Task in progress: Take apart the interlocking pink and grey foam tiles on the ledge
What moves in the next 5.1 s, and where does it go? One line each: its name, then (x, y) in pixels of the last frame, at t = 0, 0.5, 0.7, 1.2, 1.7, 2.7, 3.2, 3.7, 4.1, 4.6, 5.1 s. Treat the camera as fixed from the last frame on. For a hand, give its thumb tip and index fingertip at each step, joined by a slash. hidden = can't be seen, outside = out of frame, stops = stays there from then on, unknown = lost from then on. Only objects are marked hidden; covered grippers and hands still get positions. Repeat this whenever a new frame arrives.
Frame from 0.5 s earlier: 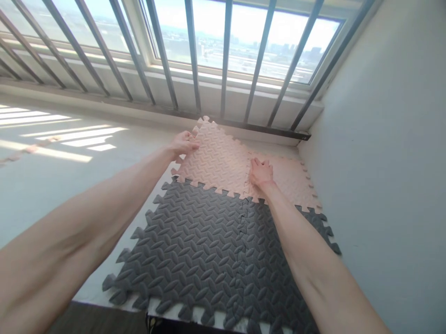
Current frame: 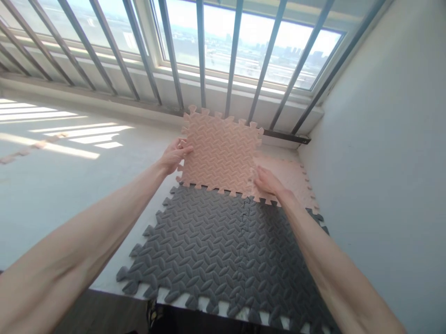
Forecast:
pink foam tile: (220, 153) (221, 153) (220, 154) (217, 151) (203, 115) (80, 190) (76, 192) (72, 194) stops
pink foam tile: (286, 181) (286, 181) (286, 181) (286, 181) (286, 181) (286, 181) (286, 181) (286, 181) (286, 181) (292, 169) (298, 169)
left hand: (196, 149)/(188, 143) (191, 158)/(184, 146) (221, 222)/(224, 202) (225, 233)/(227, 208) (204, 216)/(207, 197) outside unknown
right hand: (255, 178)/(253, 170) (257, 151)/(254, 154) (245, 151)/(250, 156) (238, 139)/(247, 147) (235, 104)/(242, 115) (232, 289)/(236, 259) (231, 293)/(235, 261) (274, 238)/(277, 221) (272, 238)/(276, 219) stops

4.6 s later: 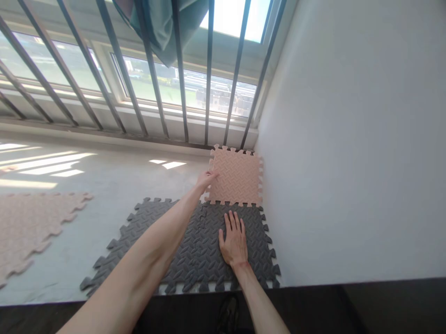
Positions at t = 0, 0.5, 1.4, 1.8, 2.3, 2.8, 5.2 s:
pink foam tile: (236, 176) (237, 175) (238, 178) (240, 177) (235, 176) (224, 163) outside
left hand: (221, 173)/(213, 175) (222, 171)/(215, 168) (224, 162)/(220, 162) (219, 178)/(216, 176) (212, 179)/(209, 178) (198, 172)/(194, 172) (25, 262)/(11, 251)
right hand: (221, 230)/(226, 214) (221, 229)/(224, 214) (226, 225)/(238, 211) (244, 218)/(253, 209) (235, 220)/(237, 210) (215, 224)/(214, 213) outside

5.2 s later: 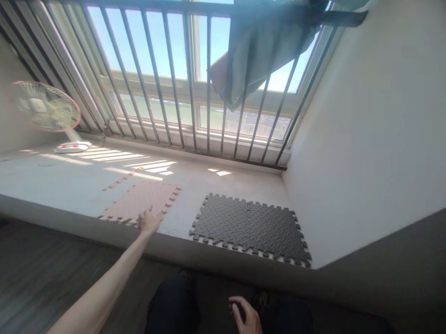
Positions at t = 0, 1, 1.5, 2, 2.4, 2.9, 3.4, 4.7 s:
grey foam tile: (223, 221) (227, 211) (217, 211) (219, 233) (201, 219) (141, 202) stops
grey foam tile: (277, 232) (277, 232) (277, 232) (277, 232) (277, 232) (277, 232) (277, 232) (260, 251)
left hand: (169, 212)/(161, 207) (217, 204)/(213, 197) (200, 212)/(195, 203) (176, 227)/(187, 224) (191, 241)/(184, 237) (141, 208)/(131, 208) unknown
right hand: (236, 294)/(231, 292) (255, 225)/(252, 215) (255, 226)/(251, 216) (249, 232)/(248, 228) (234, 239)/(232, 232) (238, 295)/(231, 297) (251, 302)/(242, 302) (294, 290)/(292, 279)

